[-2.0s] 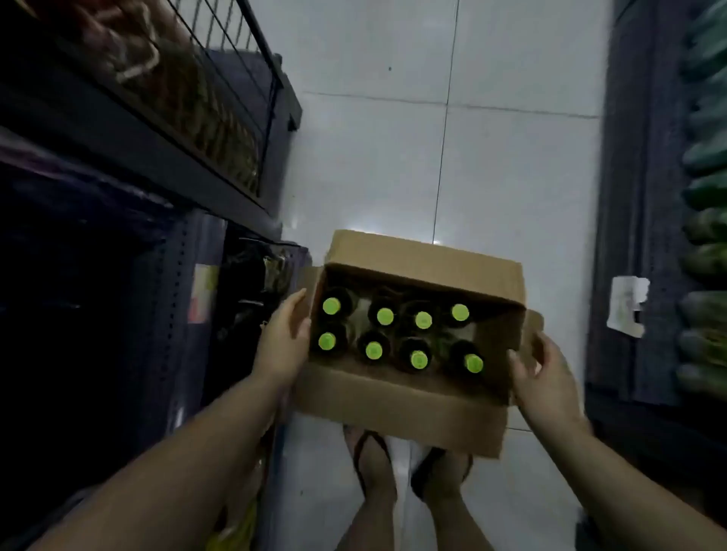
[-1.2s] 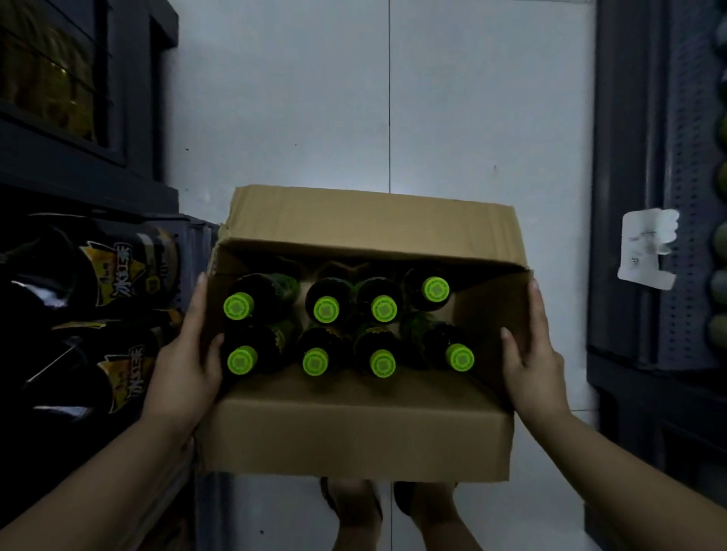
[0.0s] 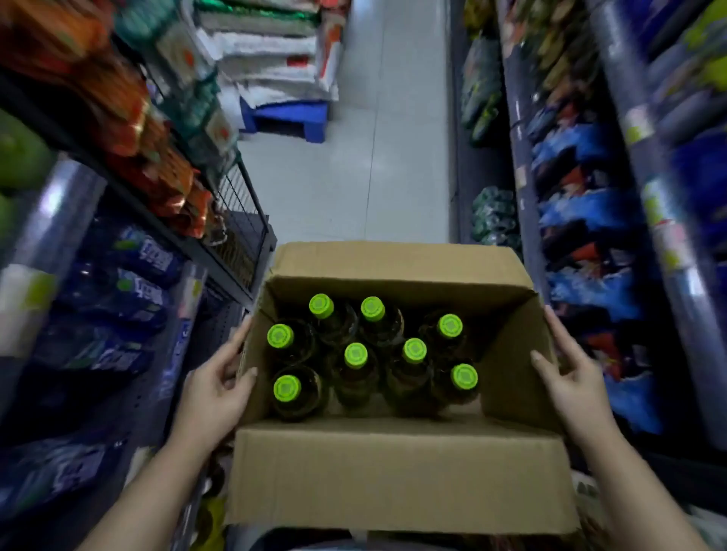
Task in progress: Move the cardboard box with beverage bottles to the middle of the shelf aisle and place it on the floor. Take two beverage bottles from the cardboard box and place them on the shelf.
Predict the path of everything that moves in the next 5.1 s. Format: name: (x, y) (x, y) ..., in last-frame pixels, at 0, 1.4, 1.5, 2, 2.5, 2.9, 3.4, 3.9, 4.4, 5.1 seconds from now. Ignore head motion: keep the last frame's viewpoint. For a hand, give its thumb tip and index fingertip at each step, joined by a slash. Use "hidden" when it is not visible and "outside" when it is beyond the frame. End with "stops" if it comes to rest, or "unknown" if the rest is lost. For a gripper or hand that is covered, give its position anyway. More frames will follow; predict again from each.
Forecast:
open cardboard box: (398, 384) outside outside outside hidden hidden outside outside outside outside
green tea bottle with green cap: (444, 337) hidden hidden hidden hidden hidden hidden outside outside outside
green tea bottle with green cap: (454, 383) outside hidden hidden hidden hidden hidden outside outside outside
green tea bottle with green cap: (381, 325) hidden hidden hidden hidden hidden hidden outside outside outside
green tea bottle with green cap: (410, 370) hidden hidden hidden hidden hidden hidden outside outside outside
green tea bottle with green cap: (356, 374) hidden hidden hidden hidden hidden hidden outside outside outside
green tea bottle with green cap: (333, 323) hidden hidden hidden hidden hidden hidden outside outside outside
green tea bottle with green cap: (296, 392) hidden hidden hidden hidden hidden hidden outside outside outside
green tea bottle with green cap: (291, 343) hidden hidden hidden hidden hidden hidden outside outside outside

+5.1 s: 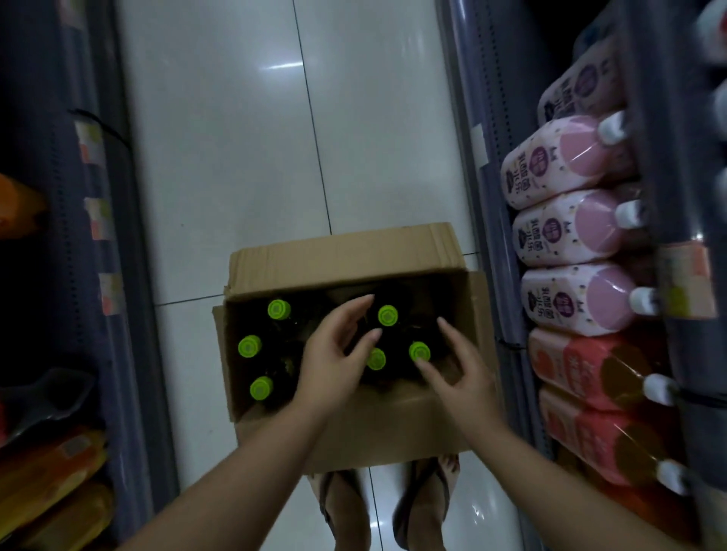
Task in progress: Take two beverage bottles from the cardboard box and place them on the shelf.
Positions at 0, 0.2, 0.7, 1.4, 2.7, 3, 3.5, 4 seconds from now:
left hand: (378, 334)/(377, 299) (399, 330)/(388, 287) (395, 326)/(397, 300) unknown
right hand: (417, 362)/(437, 319) (400, 366)/(418, 319) (413, 354)/(422, 319) unknown

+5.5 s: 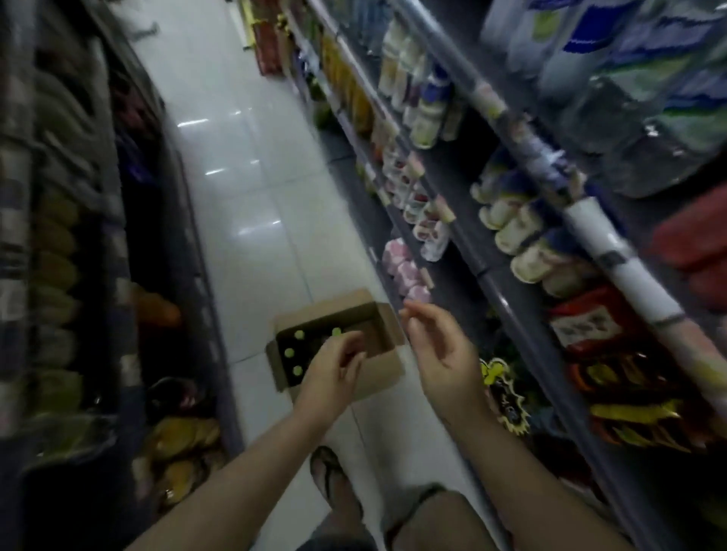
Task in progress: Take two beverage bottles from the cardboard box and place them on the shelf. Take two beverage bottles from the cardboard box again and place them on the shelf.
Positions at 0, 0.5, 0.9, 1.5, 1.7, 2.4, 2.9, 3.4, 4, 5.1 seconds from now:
green tea bottle with green cap: (337, 336) (337, 336) (337, 336) (336, 336) (336, 334) (351, 276) (674, 391) hidden hidden outside
green tea bottle with green cap: hidden (346, 349) (346, 349) (346, 353) (347, 348) (388, 271) outside hidden hidden hidden
left hand: (363, 354)/(363, 337) (325, 340)/(322, 331) (331, 326)/(325, 317) (341, 339)/(341, 325) (342, 335)/(341, 326) (357, 269)/(360, 260) outside unknown
right hand: (409, 323)/(400, 305) (331, 301)/(328, 295) (343, 329)/(343, 323) (347, 360)/(340, 343) (347, 355)/(341, 339) (404, 260)/(401, 255) outside unknown

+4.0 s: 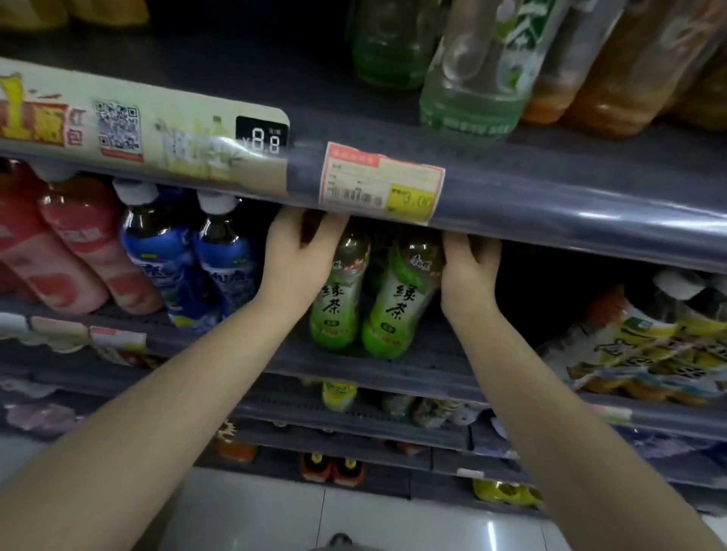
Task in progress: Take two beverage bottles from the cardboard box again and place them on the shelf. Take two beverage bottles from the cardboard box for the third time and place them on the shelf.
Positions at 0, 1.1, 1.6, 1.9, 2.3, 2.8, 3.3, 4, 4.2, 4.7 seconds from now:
green tea bottle with green cap: (341, 286) (330, 270) (330, 266) stops
green tea bottle with green cap: (403, 295) (388, 279) (386, 276) (380, 268) stops
left hand: (346, 200)/(344, 182) (351, 253)/(326, 206) (348, 250)/(311, 201) (329, 301)/(297, 255) (130, 427)/(134, 399) outside outside outside outside outside
right hand: (434, 213)/(457, 204) (369, 279)/(397, 238) (366, 279)/(394, 236) (377, 307)/(400, 272) (183, 393)/(179, 374) outside outside outside outside outside

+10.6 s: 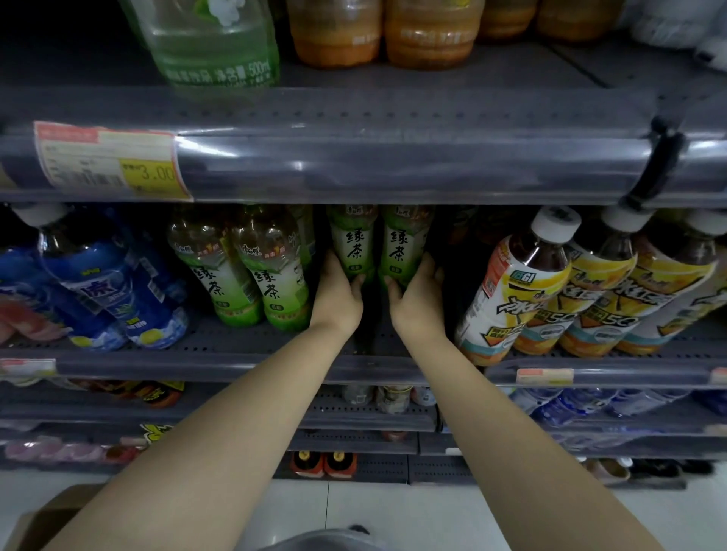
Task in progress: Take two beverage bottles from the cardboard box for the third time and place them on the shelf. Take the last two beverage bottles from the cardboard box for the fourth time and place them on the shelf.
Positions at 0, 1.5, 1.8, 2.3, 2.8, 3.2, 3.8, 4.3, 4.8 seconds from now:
left hand: (359, 273)/(342, 248) outside outside outside outside outside outside outside outside
right hand: (388, 274)/(420, 252) outside outside outside outside outside outside outside outside

